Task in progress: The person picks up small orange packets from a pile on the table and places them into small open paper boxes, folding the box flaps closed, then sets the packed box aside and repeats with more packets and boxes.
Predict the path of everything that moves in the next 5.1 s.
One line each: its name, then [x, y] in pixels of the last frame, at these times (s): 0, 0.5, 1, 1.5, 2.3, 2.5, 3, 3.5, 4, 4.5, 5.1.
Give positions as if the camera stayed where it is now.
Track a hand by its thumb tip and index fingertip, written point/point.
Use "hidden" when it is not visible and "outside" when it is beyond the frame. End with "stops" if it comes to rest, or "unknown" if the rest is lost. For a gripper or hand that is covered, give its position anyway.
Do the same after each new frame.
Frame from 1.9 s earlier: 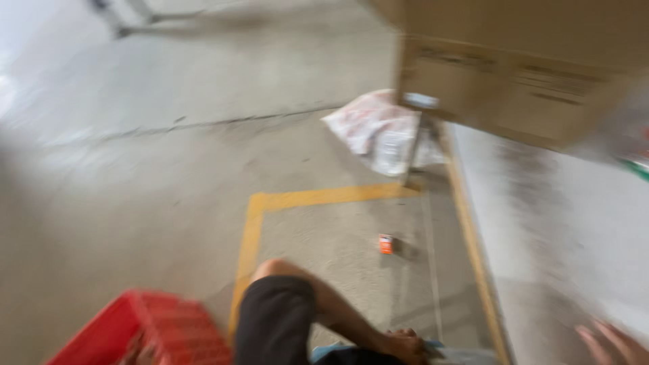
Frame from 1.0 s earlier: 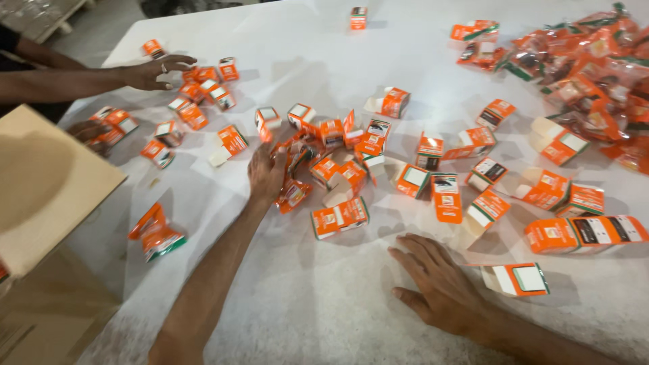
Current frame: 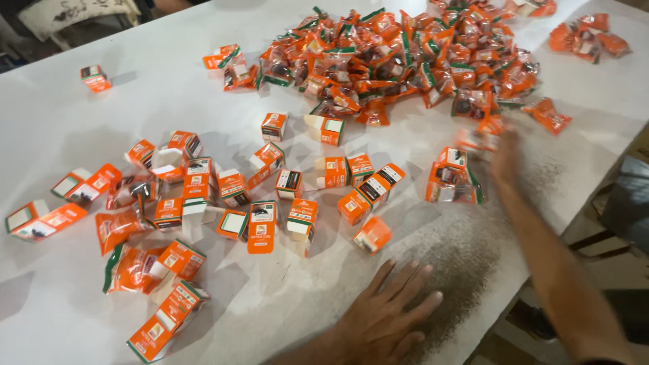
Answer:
small orange paper box: [162, 326] [162, 326] [162, 326] [162, 326] [162, 326] [162, 326] outside [239, 330] [264, 351] [295, 343] [288, 347]
orange and green plastic packet: [132, 269] [132, 269] [132, 269] [132, 269] [132, 269] [132, 269] [132, 269] [132, 269] [127, 267] [294, 351] [289, 332]
left hand: [419, 343]/[434, 299] [353, 245]/[343, 209] [362, 244]/[351, 215] [368, 239]/[359, 210] [385, 250]/[378, 212] [319, 235]/[304, 202] [240, 307]/[215, 280] [153, 350]/[140, 321] [133, 276]/[112, 258] outside [286, 330]/[275, 319]
right hand: [504, 121]/[502, 110] [412, 101]/[406, 87] [342, 140]/[349, 106] [322, 141]/[322, 111] [410, 184]/[398, 154] [312, 162]/[313, 126] [272, 167]/[270, 135] [247, 332]/[225, 290] [287, 338]/[265, 309] [300, 347]/[285, 308] [303, 351]/[287, 305]

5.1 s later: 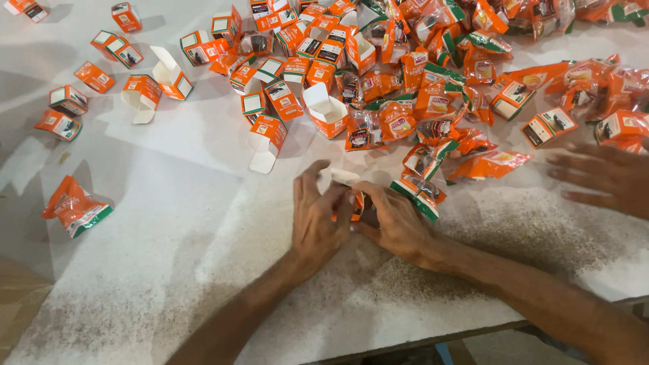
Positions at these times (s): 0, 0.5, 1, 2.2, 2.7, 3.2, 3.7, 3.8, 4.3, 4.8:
small orange paper box: [350, 201] [342, 201] [348, 200] [354, 202] [567, 130] outside stops
small orange paper box: [327, 112] [327, 112] [327, 112] [327, 112] [330, 96] [524, 170] [395, 200] [376, 192] [354, 183] [349, 190]
orange and green plastic packet: [419, 195] [419, 195] [419, 195] [419, 195] [419, 195] [440, 183] [334, 169] [320, 177] [353, 194] [348, 191]
left hand: [350, 197]/[345, 185] [344, 198]/[340, 194] [340, 213]/[345, 185] [350, 222]/[347, 206] [325, 125]/[327, 97] [432, 201]/[450, 178] [320, 191]/[331, 162] [321, 190]/[321, 166] [350, 208]/[351, 181] [349, 193]/[334, 169]
right hand: [354, 227]/[358, 183] [354, 223]/[349, 195] [352, 219]/[364, 191] [345, 234]/[348, 172] [483, 203]/[512, 175] [506, 197]/[535, 161] [393, 223]/[399, 188] [374, 217]/[379, 180] [359, 214]/[353, 181] [349, 219]/[349, 179]

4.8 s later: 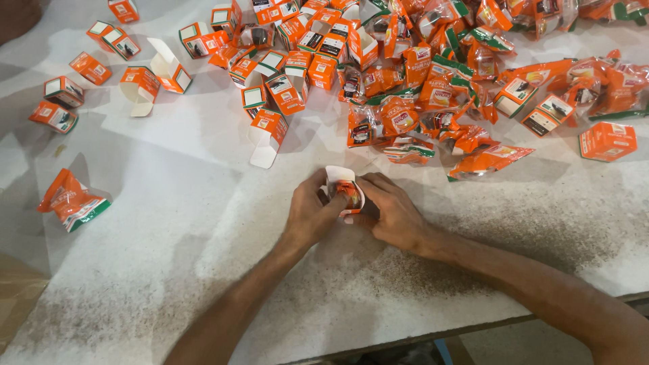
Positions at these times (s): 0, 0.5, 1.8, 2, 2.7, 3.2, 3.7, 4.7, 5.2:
small orange paper box: [346, 196] [345, 194] [359, 213] [441, 226] [641, 132] stops
small orange paper box: [268, 132] [268, 132] [268, 132] [268, 132] [391, 182] [377, 195] [357, 191] [349, 194] [353, 196]
orange and green plastic packet: [362, 126] [362, 126] [362, 126] [362, 126] [365, 126] [323, 159] [358, 193] [351, 194] hidden
left hand: [346, 197]/[332, 173] [337, 196]/[342, 190] [346, 219]/[345, 203] [331, 199]/[323, 181] [349, 137]/[363, 104] [325, 174]/[319, 151] [359, 218]/[361, 190] [348, 189]/[343, 190] [349, 195]/[350, 178]
right hand: [346, 222]/[347, 185] [355, 217]/[351, 187] [362, 236]/[355, 191] [435, 244]/[423, 206] [385, 204]/[389, 166] [377, 223]/[381, 189] [367, 218]/[358, 186] [355, 218]/[355, 186] [357, 220]/[366, 196]

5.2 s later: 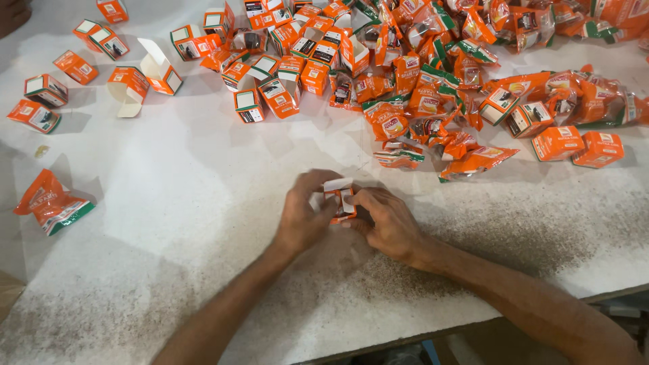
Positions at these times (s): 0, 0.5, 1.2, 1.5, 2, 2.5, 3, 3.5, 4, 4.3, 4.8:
small orange paper box: [557, 143] [557, 143] [557, 143] [557, 143] [582, 149] [606, 140] [606, 140] [606, 140] hidden hidden hidden
small orange paper box: [598, 149] [598, 149] [598, 149] [598, 149] outside hidden hidden hidden hidden hidden hidden
small orange paper box: [341, 202] [348, 204] [507, 179] hidden hidden hidden hidden hidden hidden hidden hidden
left hand: [338, 201]/[339, 185] [344, 221]/[343, 210] [331, 216]/[328, 191] [333, 222]/[331, 190] [341, 225]/[338, 189] [376, 230]/[377, 195] [385, 246]/[393, 199] [333, 159]/[335, 113] [31, 85]/[50, 85] [145, 63]/[134, 45] outside
right hand: [345, 225]/[354, 202] [348, 223]/[356, 194] [489, 192]/[504, 151] [445, 148]/[429, 102] [552, 159]/[584, 119] [375, 149]/[356, 125] [518, 119]/[522, 91] [344, 117]/[366, 73] [325, 95]/[340, 59] [323, 101]/[337, 64] [326, 103]/[338, 66]

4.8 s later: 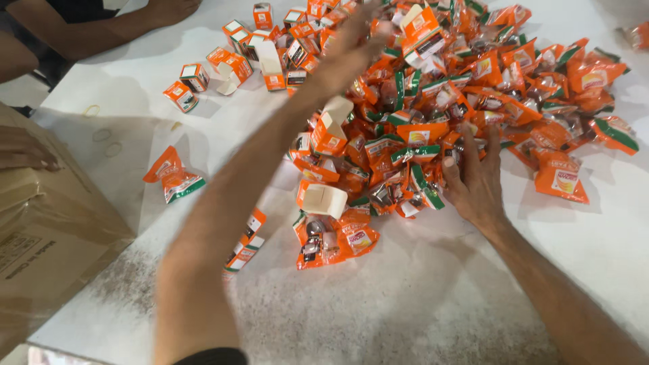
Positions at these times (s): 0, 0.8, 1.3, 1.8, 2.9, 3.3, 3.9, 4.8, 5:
small orange paper box: hidden hidden [449, 107] [437, 168] [408, 280] [402, 299] [395, 283] [401, 292] [400, 295]
small orange paper box: hidden hidden hidden [333, 129] [327, 164] stops
orange and green plastic packet: hidden hidden hidden hidden [384, 181] [409, 313] [399, 285] hidden hidden
left hand: [383, 31]/[375, 5] [304, 93]/[308, 94] [367, 133]/[356, 108] [381, 164]/[375, 131] [372, 197]/[376, 163] [393, 319]/[406, 321] [397, 282]/[383, 249] [395, 290]/[402, 270] [394, 320]/[404, 296]
right hand: [444, 163]/[468, 125] [302, 251]/[302, 214] [474, 104]/[498, 89] [456, 187]/[454, 162] [404, 318]/[422, 259] [400, 309]/[408, 281] [390, 315]/[411, 272] [400, 319]/[411, 299] [405, 316]/[427, 285]

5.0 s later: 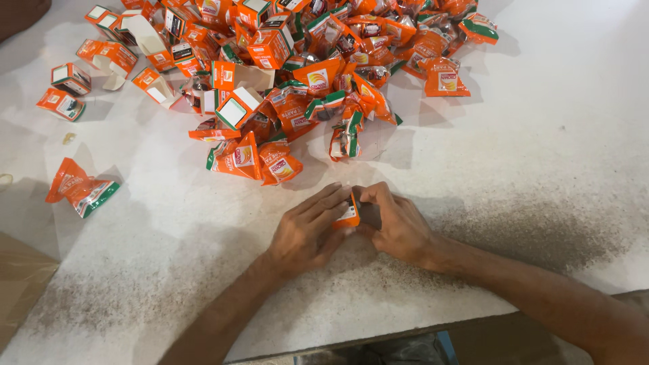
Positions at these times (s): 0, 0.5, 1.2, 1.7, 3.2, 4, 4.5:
small orange paper box: [347, 211] [350, 211] [460, 110] stops
small orange paper box: [238, 107] [238, 107] [376, 174] [343, 200] stops
orange and green plastic packet: [280, 164] [280, 164] [280, 164] [291, 174] [356, 211] [341, 199] [336, 199]
left hand: [344, 230]/[344, 206] [344, 235]/[351, 218] [343, 207]/[348, 183] [298, 185]/[293, 167] [350, 222]/[351, 198] [345, 197]/[341, 194] [339, 197]/[338, 185]
right hand: [356, 227]/[366, 195] [357, 231]/[350, 198] [363, 202]/[360, 174] [352, 221]/[355, 182] [366, 223]/[356, 180] [351, 223]/[360, 169] [358, 223]/[348, 191]

